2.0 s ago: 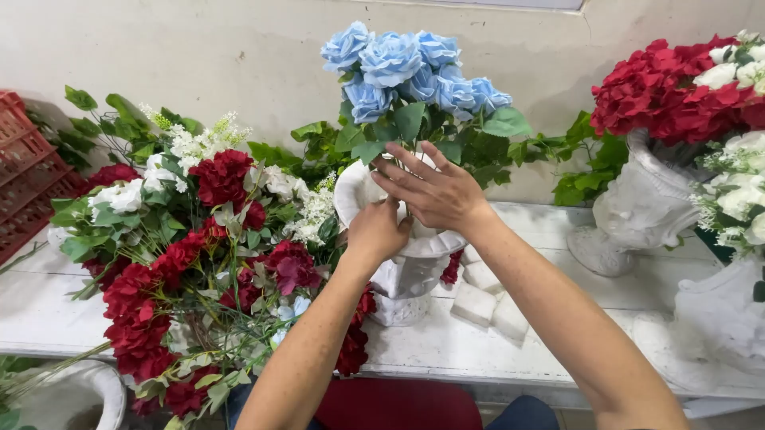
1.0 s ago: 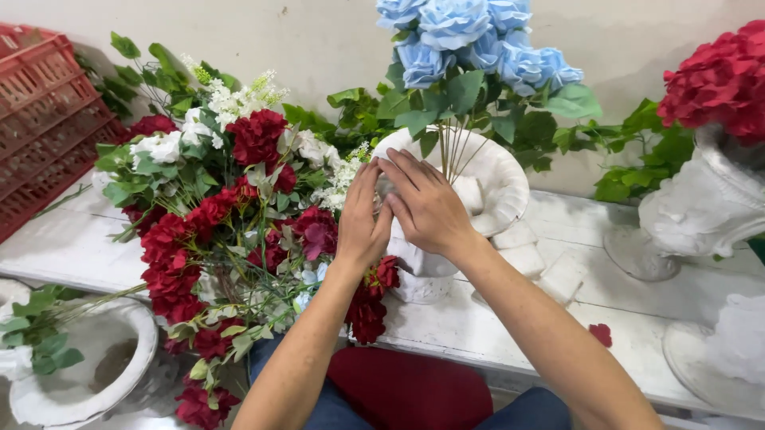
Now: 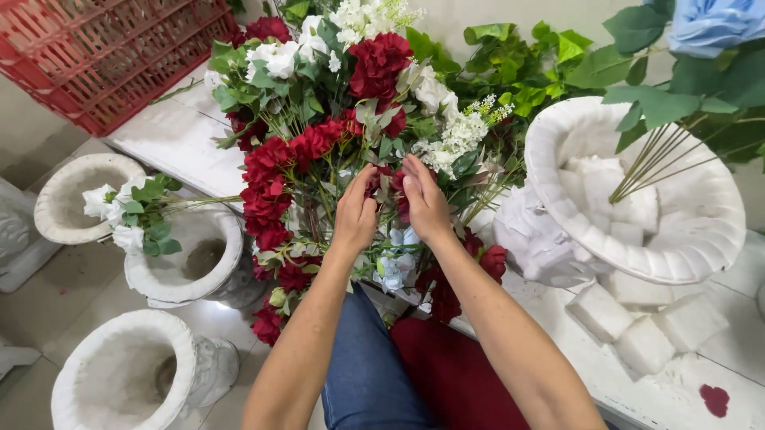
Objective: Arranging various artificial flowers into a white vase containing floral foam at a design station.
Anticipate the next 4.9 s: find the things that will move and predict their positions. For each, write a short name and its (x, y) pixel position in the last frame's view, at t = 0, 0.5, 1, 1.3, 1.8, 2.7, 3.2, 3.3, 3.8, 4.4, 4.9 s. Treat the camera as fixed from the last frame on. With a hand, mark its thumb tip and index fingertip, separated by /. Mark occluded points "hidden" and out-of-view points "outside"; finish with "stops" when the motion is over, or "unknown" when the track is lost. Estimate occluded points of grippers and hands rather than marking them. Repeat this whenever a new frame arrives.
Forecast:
large white rose bouquet: (275, 81) (275, 81) (275, 81) (275, 81) (275, 81) (310, 42) (300, 19) (282, 20) (252, 42) (326, 23) (359, 13)
left hand: (368, 201)/(374, 166) (377, 194)/(383, 167) (347, 174)/(347, 149) (318, 167)/(318, 159) (324, 175)/(309, 165) (336, 151)/(330, 137) (335, 123)/(326, 104) (336, 116)/(327, 98) (334, 130)/(296, 101) (391, 154)/(371, 120) (420, 164)/(423, 145)
right hand: (406, 177)/(409, 154) (386, 176)/(389, 156) (364, 162)/(363, 149) (337, 174)/(328, 166) (336, 184)/(333, 163) (365, 182)/(356, 165) (364, 197)/(355, 183) (368, 200)/(357, 183) (382, 199)/(371, 182) (386, 208)/(386, 196) (427, 217)/(421, 190)

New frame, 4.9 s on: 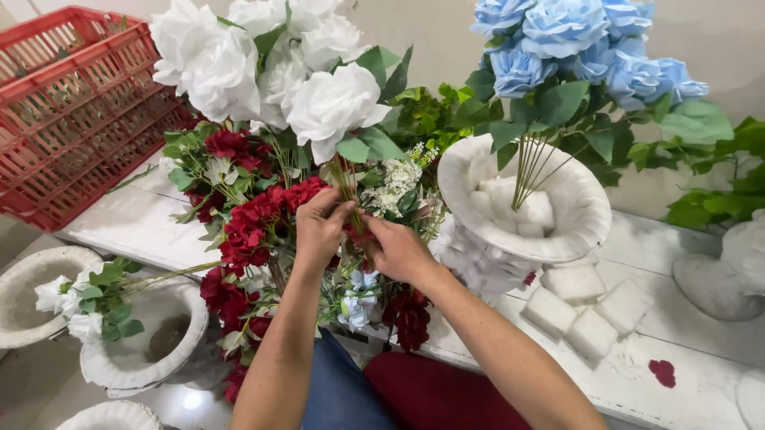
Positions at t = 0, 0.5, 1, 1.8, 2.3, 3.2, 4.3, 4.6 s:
large white rose bouquet: (287, 96) (334, 54) (460, 19) outside outside (618, 22) (600, 48) (595, 51)
left hand: (353, 202)/(353, 186) (366, 191)/(378, 193) (438, 201)/(442, 165) (521, 211)/(542, 180) (550, 189)/(573, 166) (537, 207)/(556, 197) (537, 224)/(536, 211) (535, 229)/(529, 216)
right hand: (367, 244)/(359, 223) (403, 171)/(326, 176) (430, 157)/(417, 144) (570, 112)/(500, 95) (629, 96)/(541, 73) (586, 141)/(539, 117) (581, 165)/(530, 149) (578, 169)/(528, 153)

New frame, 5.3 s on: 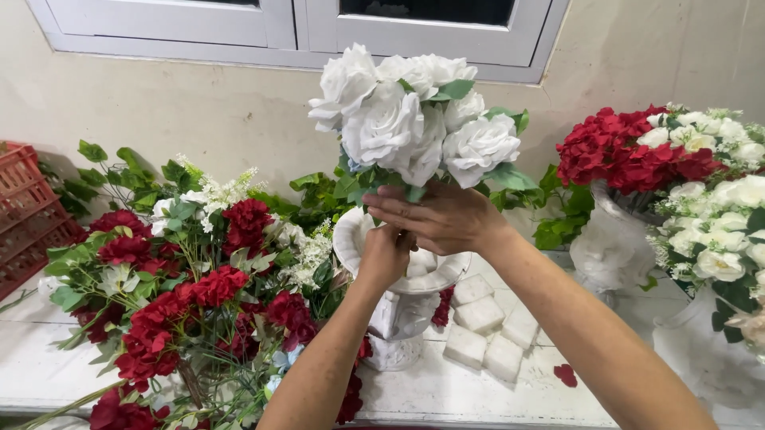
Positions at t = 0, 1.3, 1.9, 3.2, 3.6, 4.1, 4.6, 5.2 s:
large white rose bouquet: (409, 137) (397, 149) (393, 157) (394, 162) (394, 169) (393, 173) (391, 176) (393, 199)
left hand: (406, 233)/(410, 237) (412, 256)/(407, 259) (410, 268)/(404, 256) (417, 251)/(413, 249) (418, 255)/(414, 251) (408, 262)/(402, 250) (402, 265)/(400, 256) (408, 272)/(398, 260)
right hand: (411, 224)/(371, 210) (387, 209)/(353, 190) (389, 220)/(355, 202) (391, 220)/(358, 203) (393, 223)/(361, 207) (393, 231)/(361, 215) (396, 238)/(362, 220) (390, 258)/(368, 238)

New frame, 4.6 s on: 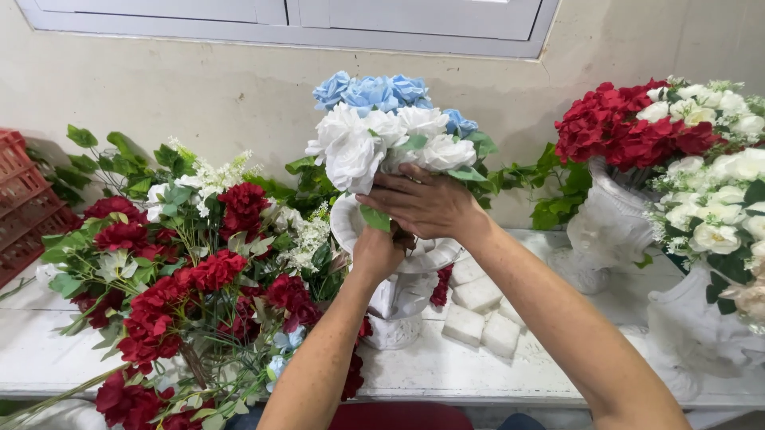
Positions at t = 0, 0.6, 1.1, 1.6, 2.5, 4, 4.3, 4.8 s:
large white rose bouquet: (388, 153) (390, 177) (390, 182) (397, 197) (399, 184) (397, 193) (395, 194) (402, 196)
left hand: (401, 244)/(399, 235) (406, 251)/(396, 239) (416, 270)/(398, 261) (416, 264)/(389, 241) (416, 187)/(427, 186) (379, 204)/(360, 150) (382, 211)/(346, 141) (388, 217)/(360, 155)
right hand: (394, 215)/(359, 198) (388, 236)/(366, 215) (384, 262)/(369, 240) (387, 267)/(364, 256) (453, 203)/(432, 169) (421, 225)/(408, 192) (415, 227)/(415, 183) (437, 208)/(429, 169)

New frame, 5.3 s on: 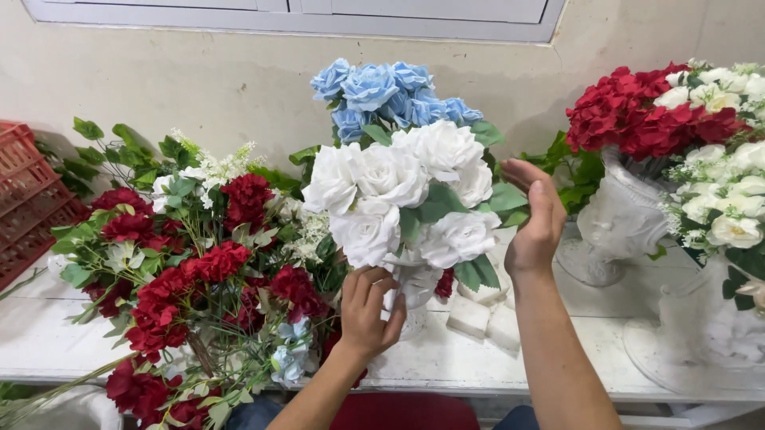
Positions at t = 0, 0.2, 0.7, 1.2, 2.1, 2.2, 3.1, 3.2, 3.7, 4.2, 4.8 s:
large white rose bouquet: (406, 197) (406, 197) (388, 135) (347, 121) (308, 140) (323, 132) (311, 121) (318, 118) (314, 127) stops
left hand: (403, 294)/(399, 285) (437, 291)/(437, 267) (416, 236)/(415, 224) (382, 226)/(386, 208) (353, 226)/(358, 218) (355, 223)/(361, 214) (369, 257)/(358, 210) (369, 259)/(358, 209) (369, 257)/(355, 210) (370, 250)/(353, 202) (295, 258)/(277, 225)
right hand: (538, 185)/(509, 160) (501, 199)/(486, 183) (435, 206)/(442, 196) (423, 233)/(419, 207) (398, 257)/(394, 236) (396, 256)/(394, 236) (382, 250)/(386, 226) (386, 249)/(390, 225) (384, 248)/(392, 231) (372, 239)/(383, 217) (297, 260)/(295, 234)

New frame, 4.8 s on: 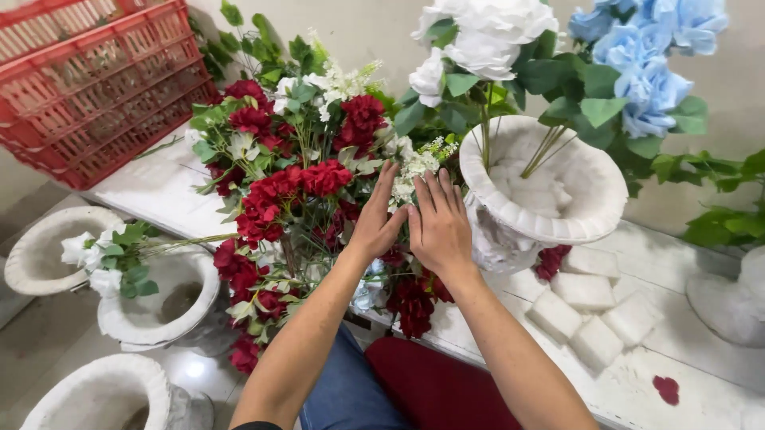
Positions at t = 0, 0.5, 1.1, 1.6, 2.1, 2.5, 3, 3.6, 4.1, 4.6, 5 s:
smaller white rose bouquet: (299, 105) (299, 105) (299, 105) (299, 105) (299, 105) (299, 105) (299, 91) (304, 84) (302, 83) (276, 65) (264, 38)
left hand: (408, 203)/(398, 161) (348, 195)/(334, 168) (316, 179)/(313, 159) (309, 179)/(311, 183) (306, 168)/(303, 177) (297, 179)/(292, 168) (303, 158)/(308, 162) (309, 178)/(320, 180) (310, 184)/(308, 189) (300, 162)/(303, 150) (308, 156)/(311, 142)
right hand: (410, 206)/(415, 177) (351, 191)/(354, 173) (316, 168)/(317, 152) (315, 183)/(313, 176) (315, 183)/(313, 177) (324, 189)/(322, 187) (318, 182)/(312, 174) (315, 170)/(313, 157) (317, 179)/(309, 168) (302, 180)/(294, 161) (312, 180)/(301, 159)

